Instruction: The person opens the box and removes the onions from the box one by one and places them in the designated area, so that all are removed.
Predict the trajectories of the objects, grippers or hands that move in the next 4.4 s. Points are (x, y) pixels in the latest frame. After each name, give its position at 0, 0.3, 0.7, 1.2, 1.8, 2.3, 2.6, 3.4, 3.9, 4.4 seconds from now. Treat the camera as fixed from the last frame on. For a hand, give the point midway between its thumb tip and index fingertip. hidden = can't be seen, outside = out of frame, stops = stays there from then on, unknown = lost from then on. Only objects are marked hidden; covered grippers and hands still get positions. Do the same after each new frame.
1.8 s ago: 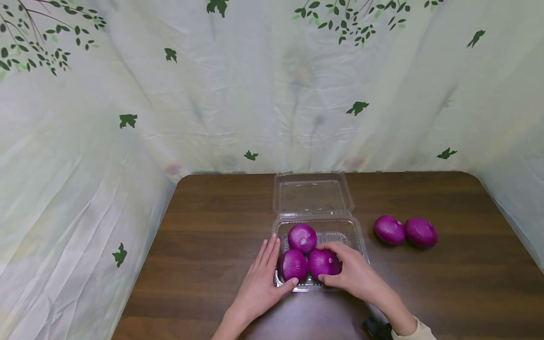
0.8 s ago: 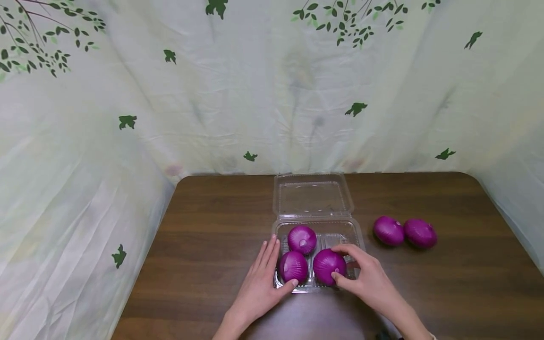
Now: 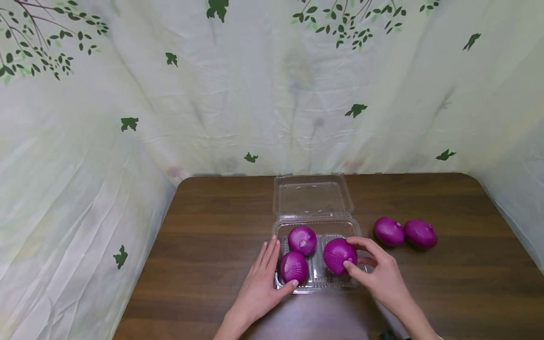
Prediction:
purple onion: (339, 256) (349, 251) (367, 245) (399, 238) (439, 226) (459, 227) (463, 233) (453, 236) stops
right hand: (336, 252) (348, 247) (367, 242) (402, 236) (442, 224) (463, 220) (468, 229) (459, 230) (464, 232) (457, 242)

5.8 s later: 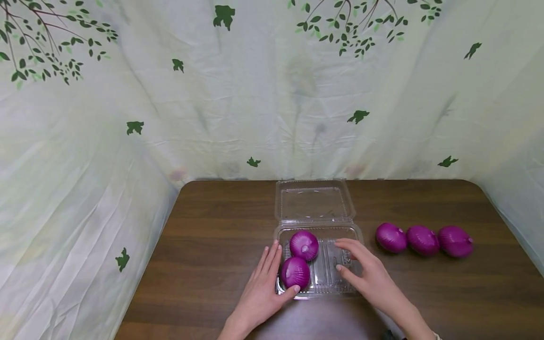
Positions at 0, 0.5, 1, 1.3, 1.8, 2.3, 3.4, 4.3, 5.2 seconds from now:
purple onion: (304, 246) (304, 246) (304, 246) (303, 246) (309, 245) (318, 247) (352, 257) (392, 261) (398, 270)
right hand: (327, 256) (304, 250) (295, 248) (294, 247) (301, 247) (308, 246) (342, 257) (383, 259) (388, 270)

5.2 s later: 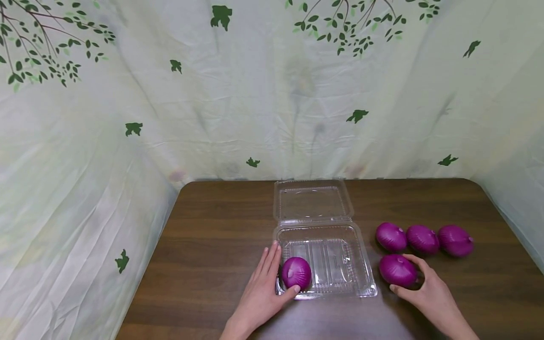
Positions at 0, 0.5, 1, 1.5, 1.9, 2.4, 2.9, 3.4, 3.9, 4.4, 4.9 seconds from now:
purple onion: (296, 273) (296, 273) (296, 273) (296, 273) (296, 273) (296, 273) (296, 270) (301, 262) (308, 256) (321, 257) (348, 254)
right hand: (389, 270) (393, 269) (389, 262) (352, 263) (325, 265) (300, 269) (289, 267) (294, 262) (300, 257) (311, 258) (335, 255)

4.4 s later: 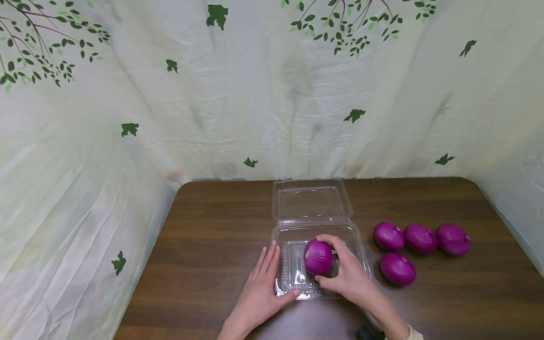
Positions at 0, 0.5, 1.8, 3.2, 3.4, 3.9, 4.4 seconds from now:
purple onion: (319, 257) (346, 254) (422, 256) (434, 269) stops
right hand: (309, 259) (333, 255) (412, 255) (422, 268) (421, 268) (424, 267) (405, 255)

